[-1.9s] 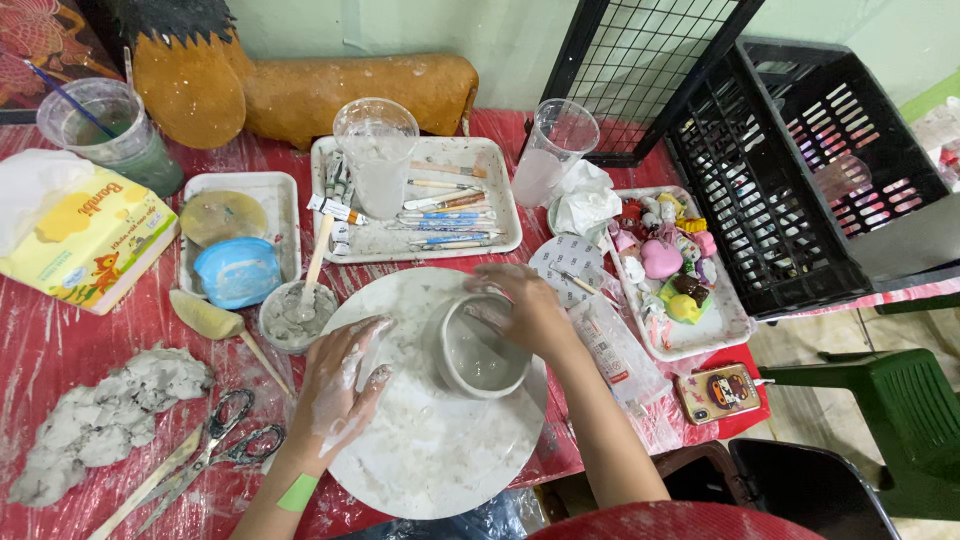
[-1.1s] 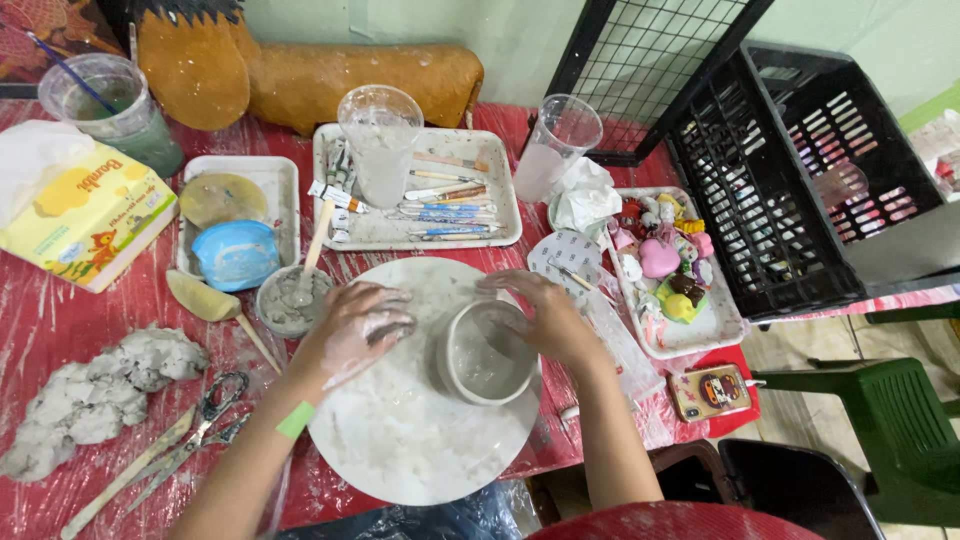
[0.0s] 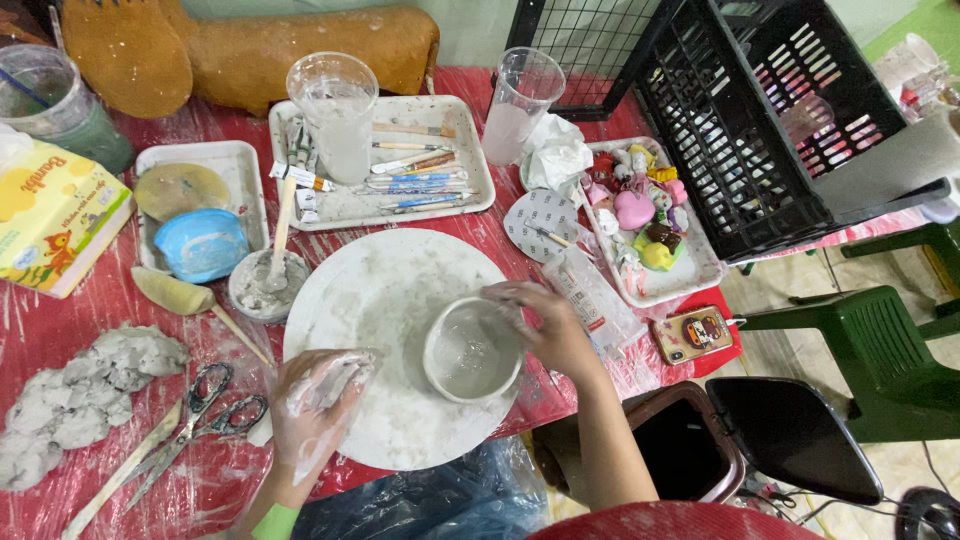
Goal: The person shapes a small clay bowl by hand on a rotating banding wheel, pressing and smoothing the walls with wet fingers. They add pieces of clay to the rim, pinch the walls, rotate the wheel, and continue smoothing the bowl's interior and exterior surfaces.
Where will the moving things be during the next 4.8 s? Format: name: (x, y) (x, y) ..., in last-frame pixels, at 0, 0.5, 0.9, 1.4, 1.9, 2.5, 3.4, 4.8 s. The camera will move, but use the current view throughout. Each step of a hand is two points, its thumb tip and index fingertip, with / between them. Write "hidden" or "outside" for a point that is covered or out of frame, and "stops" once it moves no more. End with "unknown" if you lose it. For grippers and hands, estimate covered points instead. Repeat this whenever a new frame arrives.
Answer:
small gray clay bowl: (473, 351) (478, 335) (474, 320) (472, 313) (473, 315) (431, 279) (362, 335) (370, 356)
left hand: (360, 379)/(356, 357) (393, 400)/(388, 380) (383, 384)/(368, 343) (398, 366)/(389, 326) (457, 281)/(460, 260) (387, 368)/(386, 318) (347, 427)/(328, 385) (378, 420)/(366, 403)
right hand: (505, 313)/(493, 290) (497, 305)/(493, 270) (512, 282)/(503, 267) (487, 274)/(490, 262) (477, 277)/(475, 256) (501, 294)/(497, 265) (361, 387)/(363, 363) (406, 415)/(392, 395)

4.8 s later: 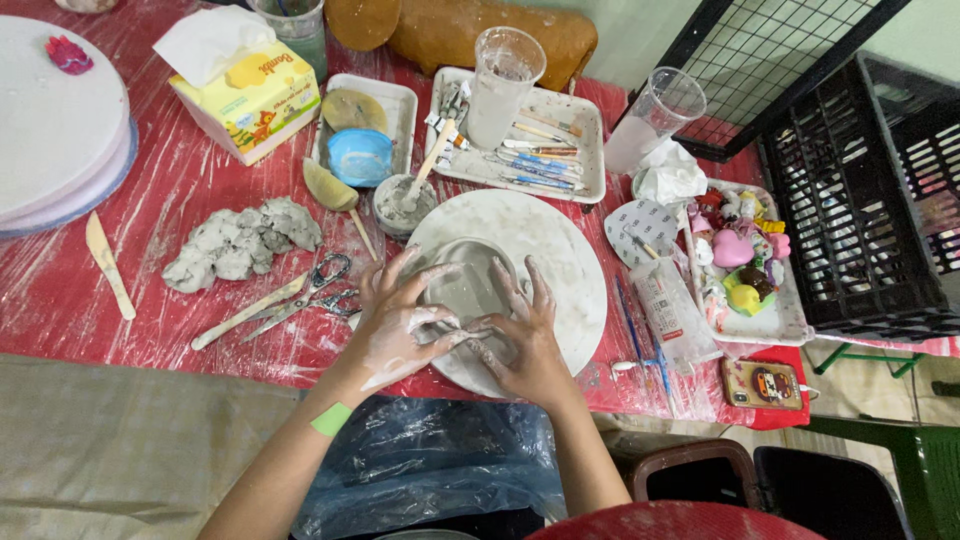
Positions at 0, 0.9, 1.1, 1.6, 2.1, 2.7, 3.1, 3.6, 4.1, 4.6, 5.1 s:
small gray clay bowl: (470, 285) (470, 286) (469, 284) (468, 284) (467, 282) (466, 274) (466, 274) (466, 274) (477, 307) (519, 327) (557, 310)
left hand: (457, 345)/(450, 328) (453, 377)/(461, 332) (443, 365)/(450, 330) (441, 344)/(457, 322) (420, 346)/(430, 309) (449, 363)/(451, 316) (432, 339)/(432, 299) (431, 342)/(421, 296) (445, 376)/(403, 284) (472, 394)/(442, 316) (479, 387)/(473, 321)
right hand: (480, 351)/(475, 328) (478, 350)/(475, 326) (479, 350)/(476, 329) (486, 351)/(477, 324) (481, 341)/(478, 319) (527, 308)/(533, 289) (521, 301)/(525, 288) (563, 294)/(568, 285) (614, 299)/(609, 287) (611, 344)/(610, 334) (641, 351)/(646, 339)

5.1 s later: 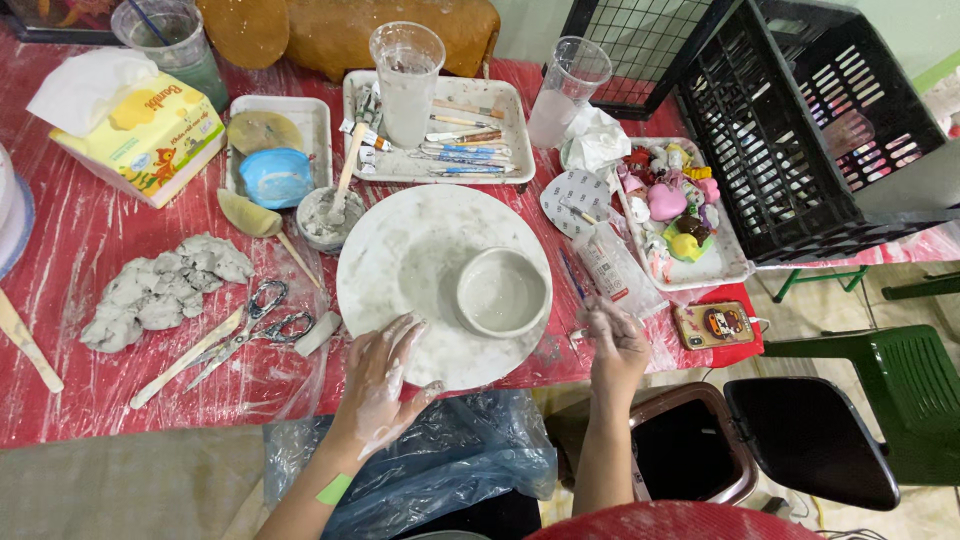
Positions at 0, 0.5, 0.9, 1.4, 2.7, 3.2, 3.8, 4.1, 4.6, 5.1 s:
small gray clay bowl: (501, 294) (505, 271) (502, 261) (506, 278) (511, 277) (508, 275) (507, 277) (507, 279) (508, 280) (505, 288)
left hand: (440, 384)/(420, 322) (447, 376)/(436, 316) (439, 373)/(429, 316) (414, 341)/(407, 289) (512, 263)/(515, 229) (486, 258)/(496, 223) (497, 255)/(504, 239) (502, 255)/(489, 245) (506, 249)/(506, 236) (510, 248)/(508, 222)
right hand: (595, 316)/(598, 304) (588, 303)/(599, 283) (579, 293)/(584, 280) (551, 248)/(569, 205) (525, 241)/(561, 181) (553, 235)/(566, 188) (564, 255)/(568, 225) (558, 257)/(562, 229) (534, 258)/(534, 227) (528, 247)/(529, 233)

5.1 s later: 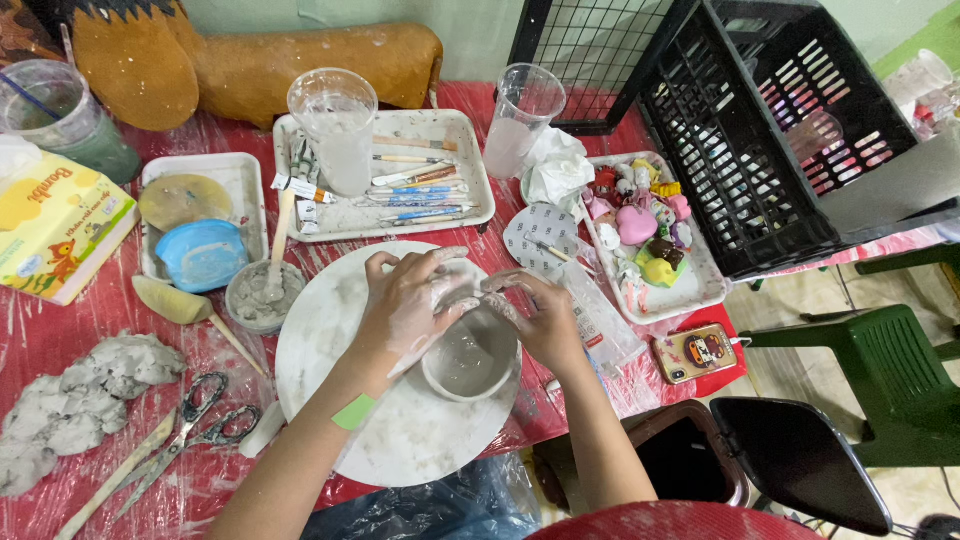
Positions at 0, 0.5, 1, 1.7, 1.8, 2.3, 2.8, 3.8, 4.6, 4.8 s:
left hand: (471, 310)/(467, 280) (457, 304)/(463, 288) (460, 301)/(467, 277) (454, 313)/(460, 295) (458, 310)/(458, 294) (460, 300)/(460, 295) (455, 305)/(453, 283) (445, 308)/(440, 293) (453, 301)/(446, 280) (441, 308)/(438, 293)
right hand: (492, 303)/(491, 288) (487, 305)/(486, 286) (491, 306)/(488, 283) (485, 314)/(483, 286) (484, 314)/(482, 289) (484, 301)/(481, 286) (480, 309)/(476, 281) (481, 303)/(483, 286) (474, 299)/(469, 283) (478, 310)/(470, 278)

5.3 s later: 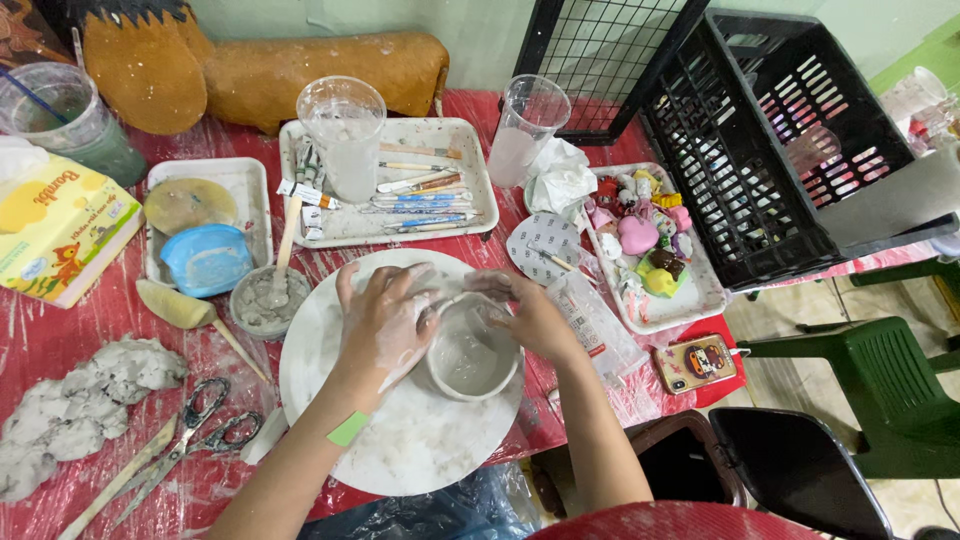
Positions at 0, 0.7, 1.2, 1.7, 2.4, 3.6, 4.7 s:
left hand: (432, 313)/(437, 297) (439, 327)/(440, 296) (432, 324)/(434, 307) (429, 321)/(431, 313) (429, 319)/(435, 307) (456, 303)/(452, 276) (410, 293)/(416, 277)
right hand: (482, 315)/(471, 284) (466, 340)/(455, 313) (463, 342)/(443, 300) (451, 309)/(447, 292) (459, 306)/(458, 285) (498, 300)/(496, 276) (458, 291)/(456, 279)

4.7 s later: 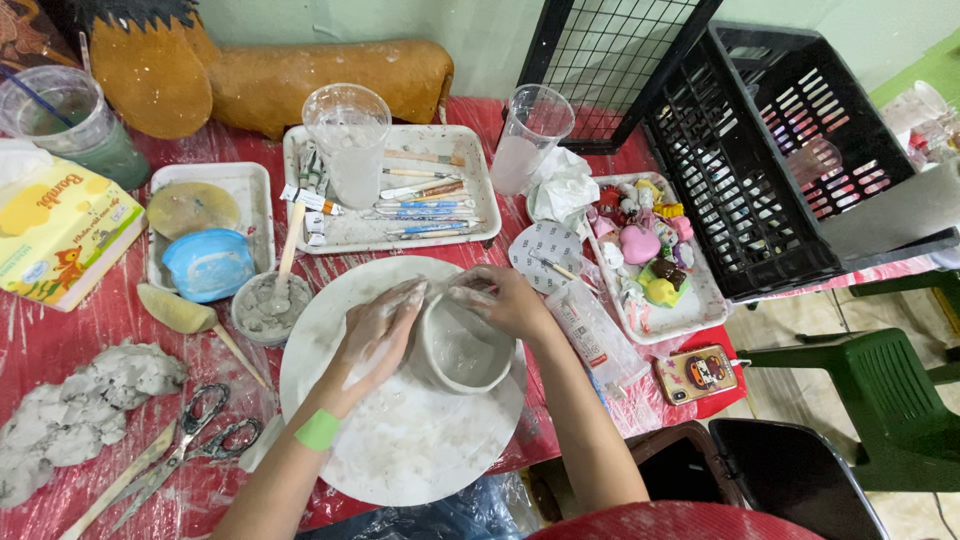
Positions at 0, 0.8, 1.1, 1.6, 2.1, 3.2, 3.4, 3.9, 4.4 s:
small gray clay bowl: (466, 341) (448, 328) (449, 324) (427, 308) (379, 325) (367, 363) stops
left hand: (412, 300)/(418, 285) (399, 371)/(393, 331) (403, 377)/(397, 328) (443, 402)/(400, 350) (337, 416)/(318, 377) (321, 457)/(288, 423) (325, 463)/(294, 431) (337, 452)/(307, 426) (336, 453)/(306, 427)
right hand: (460, 299)/(457, 287) (420, 350)/(412, 302) (433, 331)/(423, 292) (462, 308)/(456, 284) (409, 391)/(407, 363) (371, 419)/(369, 402) (394, 432)/(373, 399) (401, 428)/(400, 405) (400, 423)/(385, 398)

